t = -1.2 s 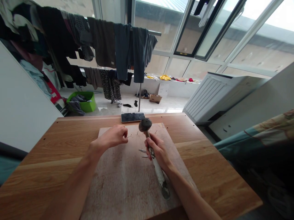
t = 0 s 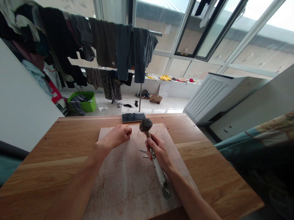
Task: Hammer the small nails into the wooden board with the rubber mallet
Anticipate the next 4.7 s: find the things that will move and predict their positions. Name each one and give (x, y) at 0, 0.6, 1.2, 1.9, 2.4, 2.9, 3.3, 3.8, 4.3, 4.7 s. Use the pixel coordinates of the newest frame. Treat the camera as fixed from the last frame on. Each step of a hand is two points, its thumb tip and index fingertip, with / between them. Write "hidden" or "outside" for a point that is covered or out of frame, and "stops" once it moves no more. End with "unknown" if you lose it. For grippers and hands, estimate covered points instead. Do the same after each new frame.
rubber mallet with worn white handle: (154, 155) (152, 156) (149, 157) (155, 153) (155, 154) (155, 154) (153, 154) (142, 158) (143, 159) (158, 150)
small metal nail: (142, 150) (142, 150) (142, 150) (142, 150) (133, 142) (126, 135) stops
left hand: (127, 135)/(130, 138) (133, 134)/(133, 135) (132, 134)/(132, 135) (140, 143)/(140, 141) (128, 143)/(129, 144) (122, 135)/(123, 137) (126, 136)/(126, 137) (127, 136)/(129, 136) (128, 136)/(126, 136) (146, 157)/(147, 152)
right hand: (147, 138)/(145, 139) (145, 139)/(141, 138) (140, 141)/(136, 140) (150, 135)/(149, 140) (150, 136)/(147, 136) (148, 136)/(147, 139) (148, 137)/(144, 136) (133, 140)/(133, 143) (135, 140)/(134, 142) (153, 131)/(151, 132)

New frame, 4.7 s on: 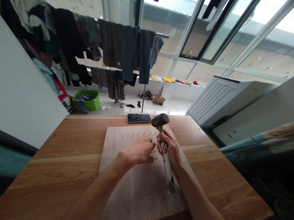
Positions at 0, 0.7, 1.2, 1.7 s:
rubber mallet with worn white handle: (165, 152) (162, 152) (160, 154) (149, 159)
left hand: (152, 158)/(152, 153) (136, 139)/(141, 136) (128, 134)/(130, 134) (128, 135)/(129, 130)
right hand: (161, 132)/(158, 134) (159, 134)/(155, 135) (155, 136)/(153, 137) (139, 140)/(140, 143)

